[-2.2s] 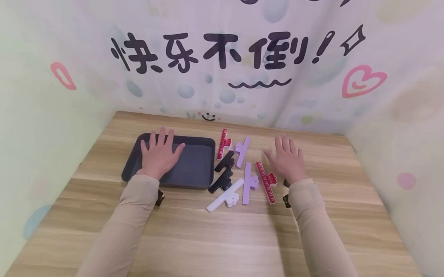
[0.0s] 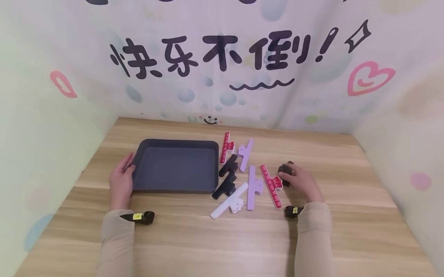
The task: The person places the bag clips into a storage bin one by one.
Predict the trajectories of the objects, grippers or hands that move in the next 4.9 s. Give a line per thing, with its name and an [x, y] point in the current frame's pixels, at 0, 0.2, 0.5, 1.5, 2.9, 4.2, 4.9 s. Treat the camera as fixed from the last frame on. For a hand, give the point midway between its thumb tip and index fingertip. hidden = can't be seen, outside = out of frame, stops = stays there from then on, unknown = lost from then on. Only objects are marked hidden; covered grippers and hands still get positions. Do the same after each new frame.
black bag clip: [285, 174] [285, 175] [288, 175] [288, 164] [247, 159] [210, 162] [195, 162]
right hand: [282, 167] [282, 169] [286, 168] [292, 160] [253, 153] [217, 155] [199, 159]

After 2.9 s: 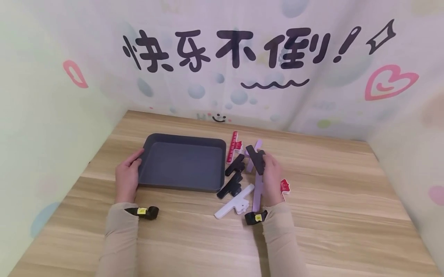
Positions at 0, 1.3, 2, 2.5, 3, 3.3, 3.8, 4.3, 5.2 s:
black bag clip: [256, 159] [218, 160] [202, 159] [194, 161] [191, 169] [190, 171] stops
right hand: [262, 153] [225, 154] [206, 156] [196, 161] [192, 167] stops

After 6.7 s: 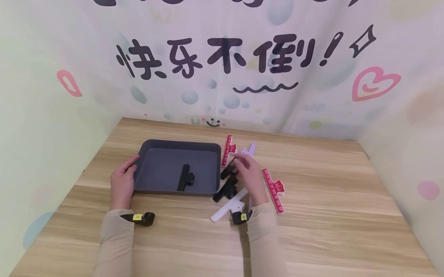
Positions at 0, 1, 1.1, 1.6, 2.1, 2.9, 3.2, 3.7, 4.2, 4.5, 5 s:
black bag clip: [229, 169] [229, 168] [229, 167] [230, 168] [229, 169] [237, 165] [237, 161] [235, 155] [232, 156] [225, 155] [209, 162]
right hand: [233, 157] [238, 162] [238, 163] [236, 167] [235, 168] [244, 160] [244, 157] [241, 155] [238, 154] [230, 154] [216, 158]

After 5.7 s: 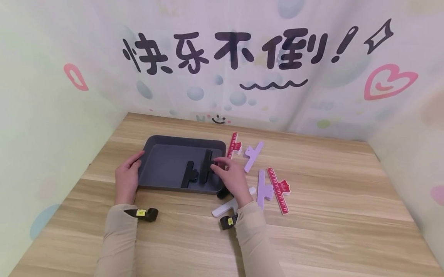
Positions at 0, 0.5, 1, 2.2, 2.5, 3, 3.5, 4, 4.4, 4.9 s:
black bag clip: [207, 166] [207, 171] [208, 174] stops
right hand: [212, 163] [209, 167] [208, 169] [209, 172] [210, 172] [209, 172] [209, 172] [211, 167] [220, 161] [235, 158]

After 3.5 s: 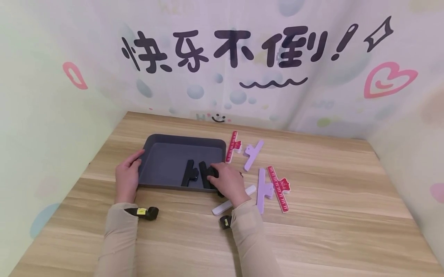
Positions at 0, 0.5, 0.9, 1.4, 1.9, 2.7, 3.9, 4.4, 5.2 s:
black bag clip: [226, 189] [226, 189] [226, 189] [226, 189] [226, 189] [238, 189] [233, 188] [234, 180] [236, 174]
right hand: [209, 171] [211, 166] [220, 160] [235, 157] [240, 159] [239, 176] [233, 180] [234, 173] [238, 168]

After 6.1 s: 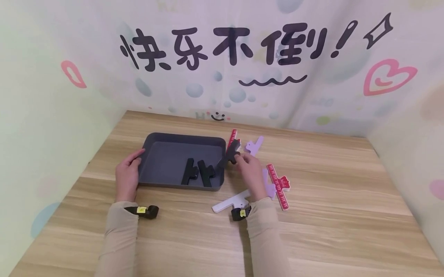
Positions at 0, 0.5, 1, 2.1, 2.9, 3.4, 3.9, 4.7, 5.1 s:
black bag clip: [230, 155] [215, 157] [213, 158] [213, 153] [213, 155] [211, 155] [210, 155] stops
right hand: [235, 158] [221, 157] [217, 158] [218, 155] [216, 157] [213, 161] [213, 160] [212, 163] [210, 164]

